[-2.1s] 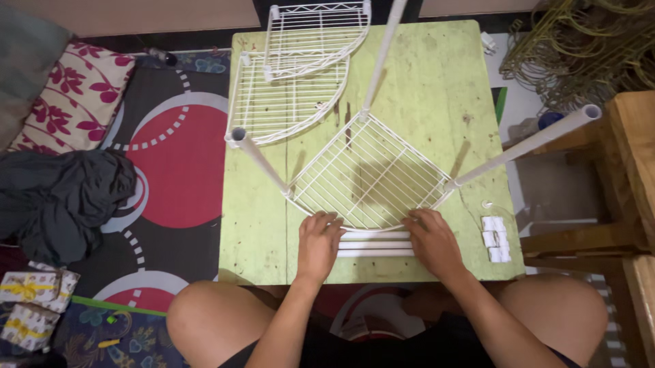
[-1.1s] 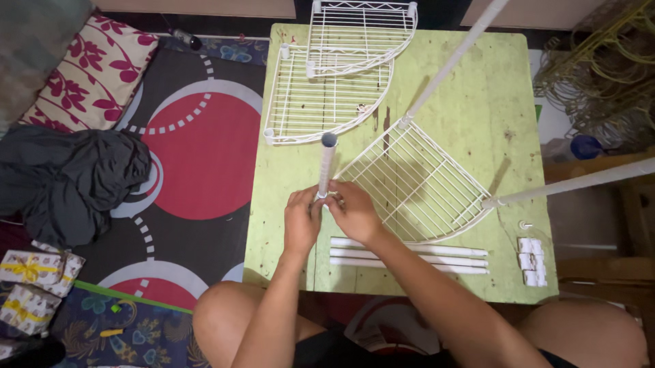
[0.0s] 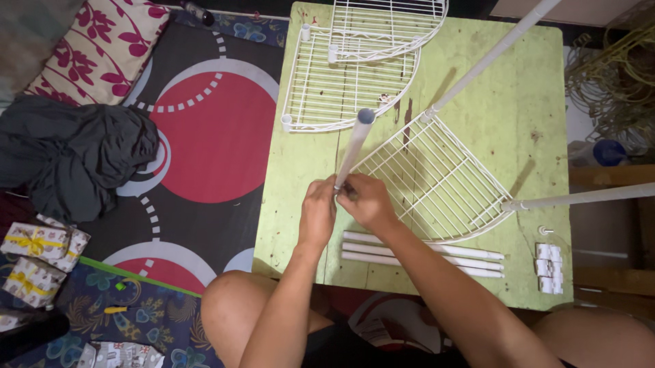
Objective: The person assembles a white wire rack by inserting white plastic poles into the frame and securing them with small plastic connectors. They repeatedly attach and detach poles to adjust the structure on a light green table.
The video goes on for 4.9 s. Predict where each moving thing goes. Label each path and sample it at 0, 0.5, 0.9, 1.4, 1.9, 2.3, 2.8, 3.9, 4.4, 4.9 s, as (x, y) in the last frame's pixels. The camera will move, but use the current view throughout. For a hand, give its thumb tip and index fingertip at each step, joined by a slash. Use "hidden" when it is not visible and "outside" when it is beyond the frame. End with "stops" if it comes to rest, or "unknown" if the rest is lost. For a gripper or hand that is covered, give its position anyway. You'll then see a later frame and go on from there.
small white plastic clip: (337, 190) (331, 187) (331, 189) (331, 188) (328, 185) (312, 183) (367, 221) (531, 245) (538, 244) hidden
left hand: (328, 196)/(336, 175) (335, 191)/(332, 176) (327, 191)/(330, 176) (324, 195)/(334, 178) (328, 191)/(328, 176) (316, 190)/(315, 178) (360, 225)/(365, 214) (509, 241)/(506, 238) (517, 243)/(515, 236) (508, 223)/(511, 217)
right hand: (340, 196)/(340, 182) (342, 190)/(338, 177) (341, 191)/(338, 178) (341, 192)/(338, 183) (343, 191)/(340, 182) (355, 194)/(357, 185) (373, 233)/(376, 223) (530, 256)/(541, 251) (531, 255)/(540, 250) (539, 234)/(550, 220)

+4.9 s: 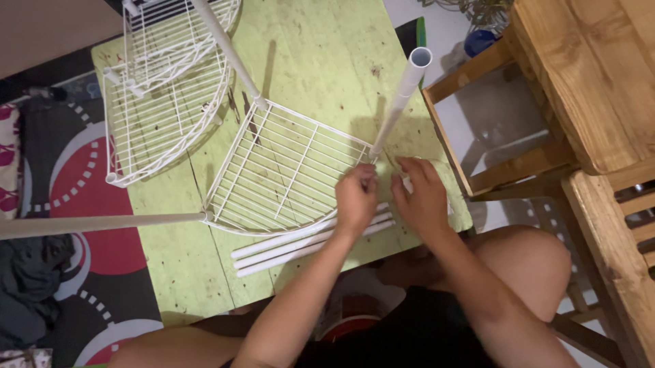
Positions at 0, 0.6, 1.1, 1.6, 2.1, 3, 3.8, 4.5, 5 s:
small white plastic clip: (375, 153) (371, 149) (372, 150) (373, 150) (372, 151) (368, 125) (392, 191) (410, 202) (410, 200)
left hand: (374, 177)/(375, 169) (360, 155)/(369, 137) (362, 153)/(368, 140) (362, 155)/(372, 139) (361, 154)/(372, 136) (369, 135)/(369, 118) (389, 198)/(389, 189) (409, 209)/(409, 204) (402, 206)/(404, 200)
right hand: (396, 177)/(399, 160) (369, 153)/(379, 143) (373, 153)/(378, 141) (369, 155)/(376, 141) (374, 157)/(376, 142) (392, 125)/(394, 111) (399, 188)/(401, 179) (416, 202)/(424, 197) (414, 201)/(421, 197)

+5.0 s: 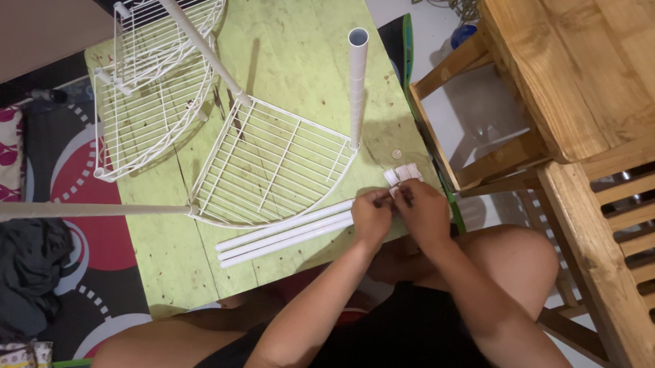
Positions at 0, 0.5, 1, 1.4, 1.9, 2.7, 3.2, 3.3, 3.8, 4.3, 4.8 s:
left hand: (387, 199)/(389, 193) (388, 197)/(388, 190) (383, 189)/(380, 177) (386, 193)/(390, 174) (391, 195)/(393, 175) (347, 179)/(350, 162) (231, 122)/(229, 110) (233, 117)/(229, 102) (245, 111)/(247, 93) (241, 109)/(246, 92) (234, 109)/(240, 90)
right hand: (396, 192)/(403, 188) (399, 192)/(406, 190) (420, 185)/(429, 183) (427, 184)/(437, 182) (427, 183)/(437, 182) (358, 200)/(359, 191) (270, 125)/(266, 110) (262, 121)/(258, 102) (240, 101)/(242, 95) (248, 102)/(245, 92) (248, 101)/(245, 91)

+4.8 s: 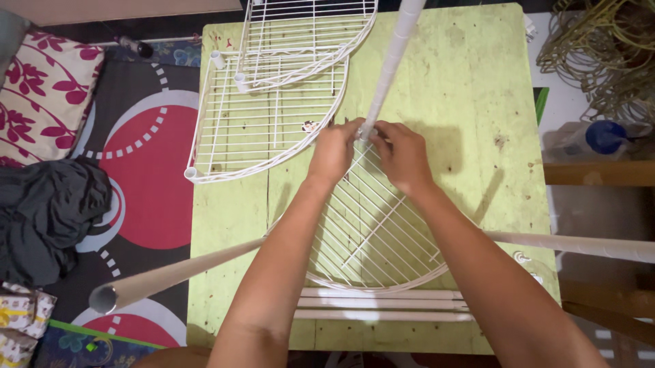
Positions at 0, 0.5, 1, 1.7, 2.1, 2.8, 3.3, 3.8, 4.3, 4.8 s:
white plastic pole: (184, 270) (184, 270) (184, 270) (184, 270) (184, 270) (184, 270) (184, 270) (184, 270) (184, 270) (215, 254)
small white plastic clip: (364, 132) (362, 166) (406, 226) (463, 274) (496, 310) (512, 312) (511, 310) (519, 318) (517, 326) (517, 326)
left hand: (348, 137)/(365, 120) (366, 177)/(359, 158) (393, 232)/(398, 219) (452, 276)/(453, 256) (484, 307)/(480, 290) (499, 318)/(494, 305) (497, 317)/(492, 298) (501, 332)/(501, 309) (303, 281)/(302, 270) (278, 250)/(270, 233)
right hand: (374, 138)/(374, 126) (404, 160)/(412, 152) (419, 239)/(422, 225) (472, 301)/(478, 291) (503, 337)/(512, 331) (516, 337)/(525, 328) (515, 334)/(525, 326) (519, 334)/(529, 325) (462, 301)/(452, 280) (436, 286)/(435, 271)

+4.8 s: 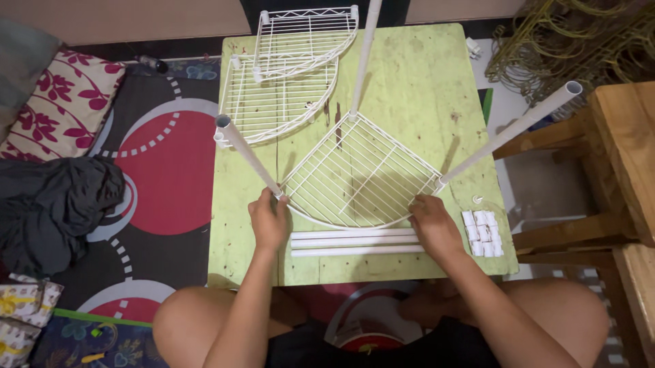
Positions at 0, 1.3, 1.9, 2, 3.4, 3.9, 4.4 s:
white wire corner shelf with poles: (359, 174) (376, 179) (385, 176) (386, 173) (405, 121) (407, 103) (383, 102)
white plastic pole: (251, 158) (310, 82) (330, 56) (332, 49) outside outside outside
left hand: (284, 200)/(277, 187) (300, 196)/(295, 187) (314, 181)/(306, 175) (317, 171)/(308, 166) (349, 62)/(342, 80) (347, 27)/(363, 39) (337, 34)/(361, 49)
right hand: (412, 220)/(410, 207) (442, 209)/(442, 197) (454, 200)/(449, 186) (455, 197)/(451, 181) (458, 160)/(462, 144) (446, 143)/(469, 112) (381, 80)/(375, 67)

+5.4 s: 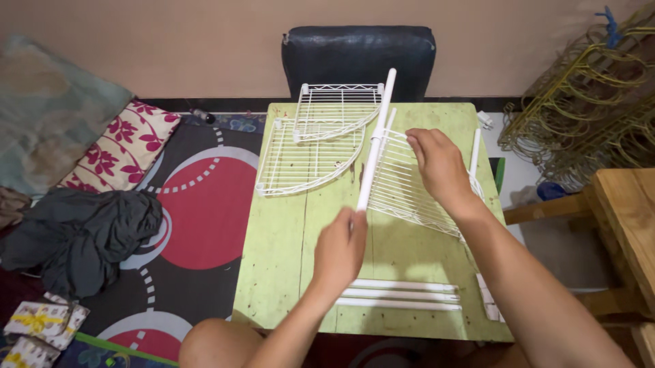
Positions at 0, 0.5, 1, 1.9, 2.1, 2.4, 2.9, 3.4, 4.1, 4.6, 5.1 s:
white wire corner shelf with poles: (409, 186) (411, 195) (420, 201) stops
white plastic pole: (376, 145) (356, 239) (336, 255) (299, 165) (285, 168) (276, 170) (340, 203) (374, 262) (378, 277) (379, 277) (388, 279)
left hand: (360, 213)/(357, 230) (334, 341)/(338, 352) (355, 357)/(359, 367) (273, 155)/(301, 164) (250, 154)/(283, 164) (236, 156)/(274, 167) (292, 183)/(286, 180) (302, 250)/(299, 256) (306, 258)/(301, 265) (308, 261)/(299, 265) (341, 240)/(330, 232)
right hand: (409, 141)/(409, 134) (410, 141)/(411, 136) (416, 176)/(414, 167) (372, 224)/(371, 205) (380, 218)/(381, 200) (383, 218)/(385, 209) (434, 221)/(428, 217) (449, 273)/(446, 262) (454, 288)/(448, 277) (449, 284)/(445, 272) (431, 197)/(457, 170)

